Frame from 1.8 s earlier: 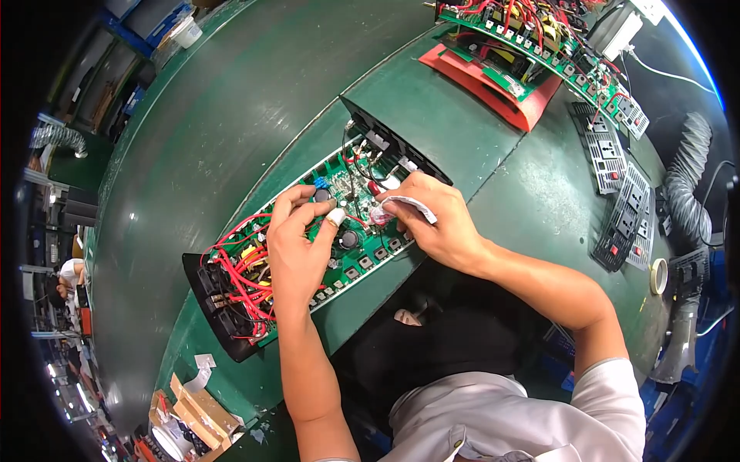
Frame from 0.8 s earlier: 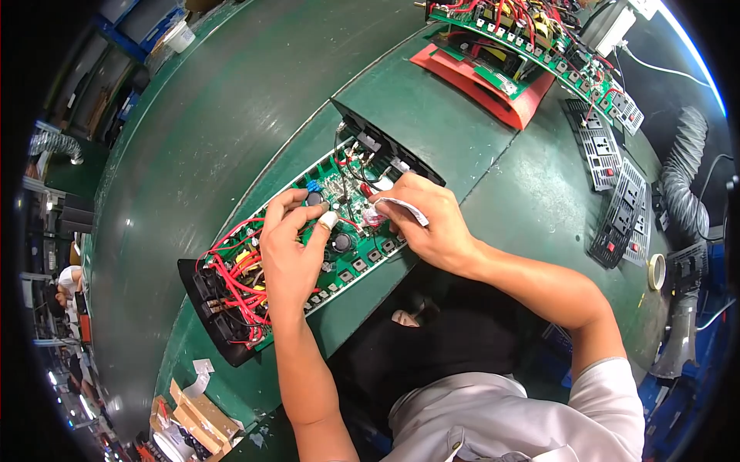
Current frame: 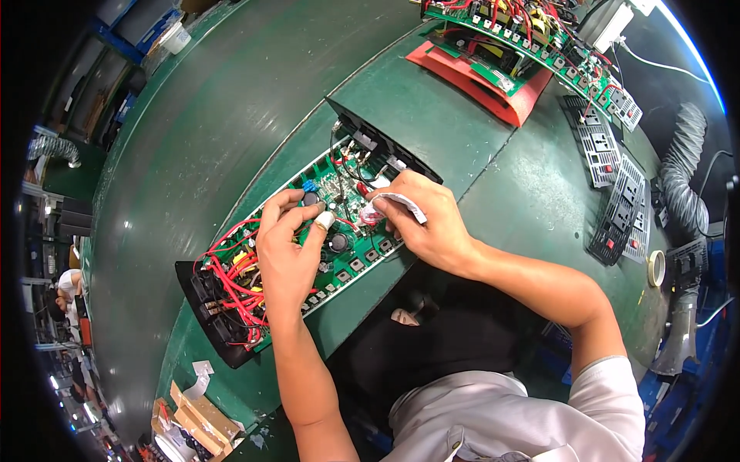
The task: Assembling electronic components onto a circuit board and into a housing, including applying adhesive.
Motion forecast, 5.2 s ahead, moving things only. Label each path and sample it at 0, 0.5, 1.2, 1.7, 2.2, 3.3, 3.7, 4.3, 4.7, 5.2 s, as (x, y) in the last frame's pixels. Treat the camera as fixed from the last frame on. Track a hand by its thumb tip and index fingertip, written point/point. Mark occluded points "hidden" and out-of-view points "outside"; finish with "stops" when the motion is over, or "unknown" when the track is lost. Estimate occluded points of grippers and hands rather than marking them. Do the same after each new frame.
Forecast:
white and red adhesive tube: (385, 204) (387, 199) (421, 177) (460, 119) (425, 39) (186, 331) (190, 338) (191, 339) (190, 342) (169, 319)
left hand: (324, 221)/(317, 207) (321, 223)/(316, 209) (337, 211)/(330, 197) (341, 207)/(335, 198) (306, 236)/(293, 214) (231, 367)/(209, 381) (231, 366)/(206, 373) (226, 363)/(211, 366) stops
right hand: (378, 206)/(376, 201) (381, 202)/(377, 196) (407, 174)/(399, 176) (465, 114)/(449, 107) (436, 32)/(414, 32) (184, 333)/(189, 333) (187, 342)/(193, 341) (189, 341)/(195, 342) (187, 342)/(194, 342) (166, 322)/(172, 319)

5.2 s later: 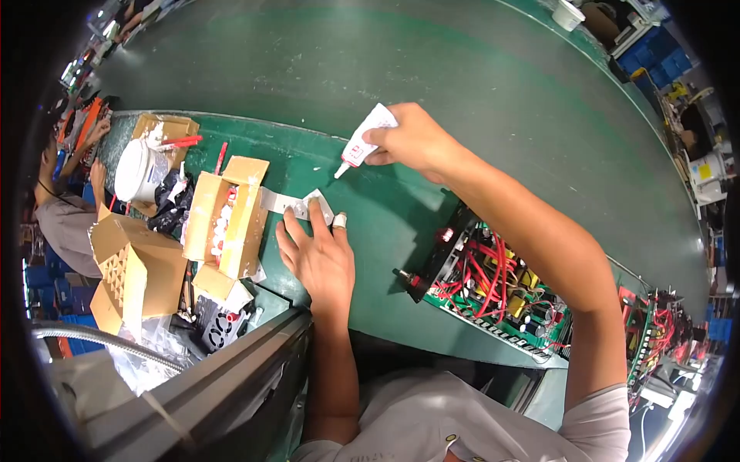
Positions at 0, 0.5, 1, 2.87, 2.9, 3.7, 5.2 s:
white and red adhesive tube: (367, 137) (601, 216) (625, 348) (645, 402) (645, 401) (642, 392) (647, 416)
left hand: (337, 223)/(311, 203) (318, 218)/(287, 193) (374, 247)/(377, 208) (401, 135)/(417, 119) (400, 134)/(416, 118) (380, 116)/(403, 107) (362, 103)/(371, 103)
right hand: (365, 137)/(364, 138) (609, 222)/(596, 209) (629, 352)/(628, 340) (650, 409)/(655, 390) (649, 408)/(654, 389) (647, 399)/(652, 381) (649, 430)/(661, 403)

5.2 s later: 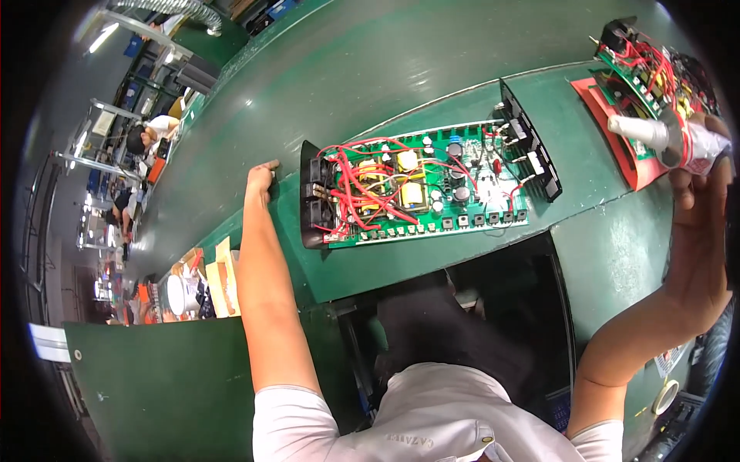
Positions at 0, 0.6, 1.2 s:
white and red adhesive tube: (688, 142) (688, 137) (632, 112)
left hand: (270, 168)/(277, 162) (268, 177)/(269, 163) (266, 130)/(260, 128)

